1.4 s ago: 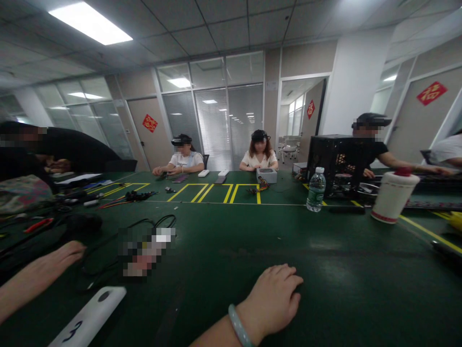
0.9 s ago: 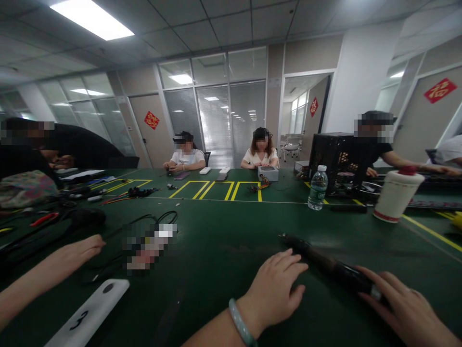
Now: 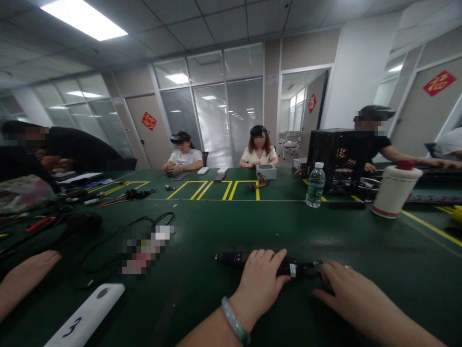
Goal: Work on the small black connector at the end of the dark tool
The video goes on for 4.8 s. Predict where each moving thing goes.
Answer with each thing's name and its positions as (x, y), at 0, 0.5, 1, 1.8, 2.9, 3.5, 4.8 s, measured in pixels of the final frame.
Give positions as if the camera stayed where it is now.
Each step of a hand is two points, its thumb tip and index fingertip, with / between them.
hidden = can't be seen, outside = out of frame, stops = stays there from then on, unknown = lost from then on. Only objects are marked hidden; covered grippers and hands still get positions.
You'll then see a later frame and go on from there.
dark electric screwdriver with cord: (263, 263) (256, 271) (258, 271) (256, 276) (250, 278) stops
left hand: (292, 279)/(288, 251) (286, 280)/(282, 260) (290, 280)/(292, 258) (290, 284)/(297, 265) (290, 289)/(292, 282) (297, 288)/(294, 280) (294, 285)/(294, 281)
right hand: (316, 287)/(321, 281) (308, 278)/(311, 287) (303, 282)/(304, 286) (313, 282)/(314, 285) (308, 292)/(307, 295) (305, 287)/(304, 290) (306, 287)/(306, 290)

